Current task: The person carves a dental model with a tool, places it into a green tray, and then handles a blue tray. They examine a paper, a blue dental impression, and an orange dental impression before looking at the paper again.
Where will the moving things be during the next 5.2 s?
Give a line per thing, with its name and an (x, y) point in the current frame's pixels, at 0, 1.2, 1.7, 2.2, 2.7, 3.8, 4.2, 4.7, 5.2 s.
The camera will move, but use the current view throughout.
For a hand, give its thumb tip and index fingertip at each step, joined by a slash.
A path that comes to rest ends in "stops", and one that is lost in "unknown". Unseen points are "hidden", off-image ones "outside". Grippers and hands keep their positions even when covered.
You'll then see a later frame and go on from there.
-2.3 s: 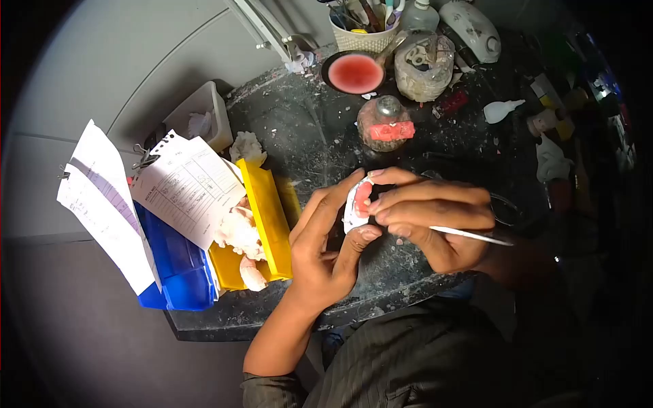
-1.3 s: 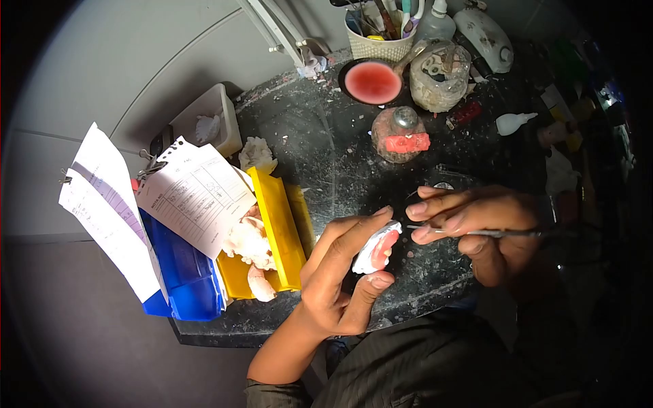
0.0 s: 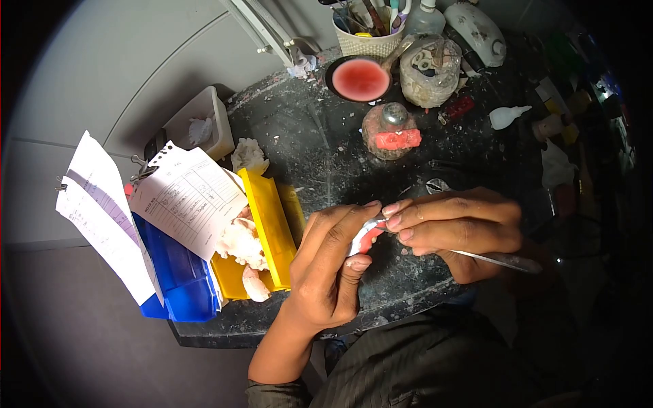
white dental model with pink wax gums: (366, 237) (354, 220) (367, 228) (365, 228) hidden (362, 222) (362, 221) (361, 224) (366, 249)
metal carving knife: (459, 251) (486, 206) (452, 237) (445, 249) (449, 252) (443, 248) (445, 247) (462, 225) (519, 213)
left hand: (376, 249)/(371, 209) (362, 236)/(356, 192) (393, 255)/(361, 214) (390, 260)/(361, 218) unknown
right hand: (415, 236)/(415, 241) (445, 202)/(438, 190) (408, 231)/(403, 215) (402, 236)/(394, 229) (402, 247)/(393, 238) (400, 240)/(391, 231) (399, 238)/(389, 234) (418, 239)/(410, 227) (498, 238)/(487, 217)

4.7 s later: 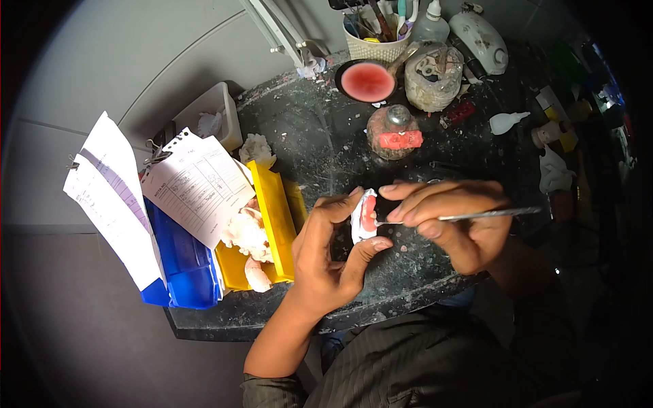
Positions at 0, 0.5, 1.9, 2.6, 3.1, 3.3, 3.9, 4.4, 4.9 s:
white dental model with pink wax gums: (364, 216) (369, 238) (370, 228) (369, 225) stops
metal carving knife: (459, 216) (512, 204) (457, 262) (453, 264) (450, 249) (449, 259) (448, 260) (486, 205) (511, 207)
left hand: (387, 239)/(360, 203) (401, 264)/(358, 220) (390, 249)/(361, 208) (392, 248)/(362, 205) (387, 243)/(367, 202) (386, 241)/(363, 199) (389, 250)/(363, 204) (378, 248)/(360, 198) (364, 248)/(359, 211)
right hand: (418, 228)/(411, 217) (493, 227)/(483, 208) (413, 248)/(404, 247) (410, 244)/(401, 247) (409, 234)/(402, 234) (408, 241)/(400, 246) (406, 246)/(399, 247) (472, 245)/(462, 191) (471, 231)/(468, 208)

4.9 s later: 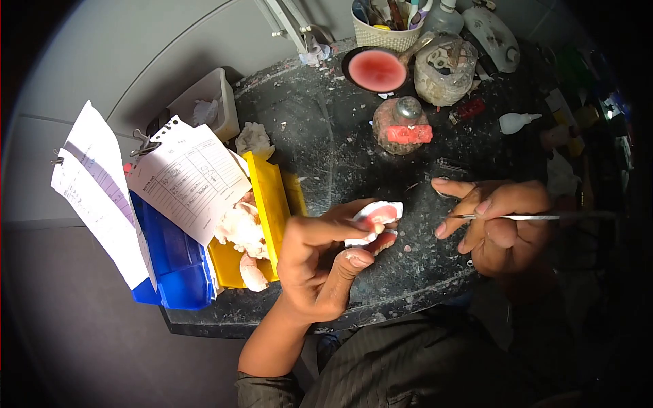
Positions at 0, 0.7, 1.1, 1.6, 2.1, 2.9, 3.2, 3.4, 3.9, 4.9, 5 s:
white dental model with pink wax gums: (377, 222) (375, 242) (380, 241) (379, 239) (378, 236) (370, 231) stops
metal carving knife: (531, 217) (457, 274) (456, 270) (460, 266) (467, 266) (465, 256) (464, 254) (466, 253) (465, 251) stops
left hand: (370, 253)/(367, 212) (382, 269)/(383, 224) (388, 259)/(389, 218) (388, 255)/(389, 215) (390, 259)/(384, 216) (370, 246)/(377, 210) (361, 242)/(373, 210) (362, 243)/(368, 209) (361, 236)/(379, 210) (371, 239)/(379, 210) (365, 236)/(377, 209)
right hand: (487, 240)/(486, 214) (440, 285)/(432, 265) (430, 273)/(428, 260) (441, 287)/(425, 256) (434, 269)/(429, 251) (431, 247)/(430, 238) (438, 240)/(433, 235) (438, 240)/(432, 235) (429, 240)/(428, 232) (424, 239)/(420, 234) (423, 238)/(419, 230)

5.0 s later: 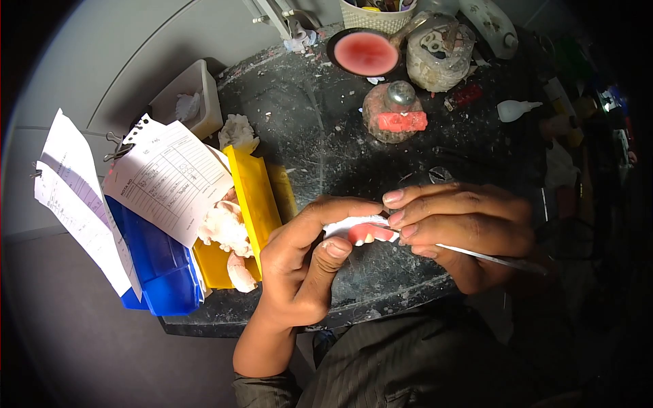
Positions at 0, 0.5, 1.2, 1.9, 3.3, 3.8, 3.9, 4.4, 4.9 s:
white dental model with pink wax gums: (361, 230) (359, 217) (364, 218) (366, 217) stops
metal carving knife: (462, 251) (475, 219) (460, 259) (464, 243) (459, 254) (461, 241) (459, 265) (466, 241) (455, 266)
left hand: (354, 238)/(368, 206) (354, 226)/(358, 196) (387, 242)/(350, 200) (389, 245)/(351, 198) (388, 235)/(359, 195) (388, 241)/(357, 194) (385, 240)/(354, 193) stops
right hand: (419, 238)/(415, 230) (451, 222)/(448, 209) (413, 241)/(408, 228) (420, 229)/(407, 225) (421, 229)/(405, 227) (422, 218)/(409, 211) (416, 238)/(401, 239) (427, 222)/(411, 221) (413, 241)/(399, 239)

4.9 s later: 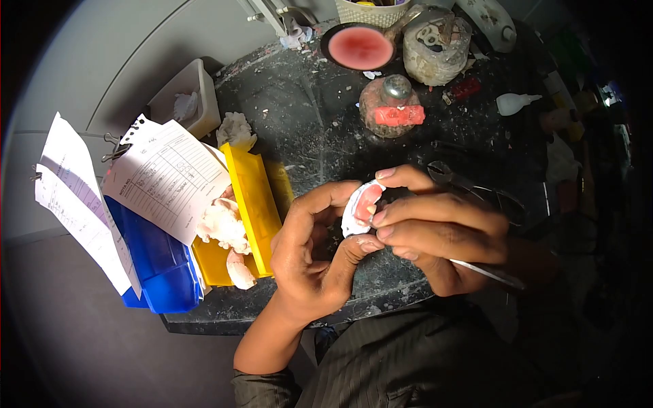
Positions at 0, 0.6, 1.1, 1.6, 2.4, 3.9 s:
white dental model with pink wax gums: (362, 208) (360, 206) (360, 204) (358, 202) (363, 215) (313, 214)
metal carving knife: (453, 261) (452, 248) (457, 231) (451, 246) (497, 210) (534, 197)
left hand: (378, 237)/(350, 186) (379, 228)/(350, 188) (376, 226)/(349, 188) (373, 223)/(347, 187) (380, 247)/(343, 199) (378, 227)/(285, 198)
right hand: (409, 236)/(394, 234) (416, 226)/(398, 220) (419, 217)/(403, 212) (413, 226)/(397, 222) (463, 235)/(465, 190) (496, 231)/(487, 179)

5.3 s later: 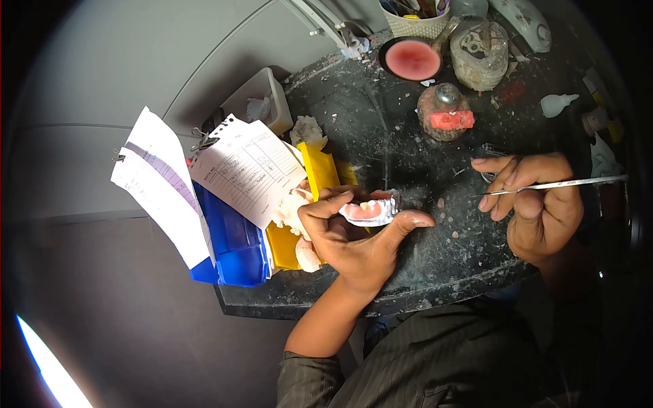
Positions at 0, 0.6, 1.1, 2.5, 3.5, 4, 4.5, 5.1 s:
white dental model with pink wax gums: (370, 209) (372, 209) (375, 208) (390, 212) (395, 211) (407, 224) (406, 226) (406, 213)
metal carving knife: (553, 185) (550, 183) (550, 184) (545, 182) (550, 193) (553, 180) (541, 169) (474, 164)
left hand: (425, 217)/(346, 199) (425, 215)/(347, 200) (433, 232)/(347, 194) (288, 214)/(390, 173) (324, 186)/(405, 160) (378, 168)/(425, 193) (386, 171)/(425, 191) (366, 171)/(402, 182)
right hand: (511, 215)/(510, 176) (514, 210)/(508, 169) (511, 220)/(507, 174) (509, 210)/(505, 173) (497, 233)/(504, 175) (520, 214)/(512, 171) (493, 193)/(492, 173) (451, 183)/(468, 181)

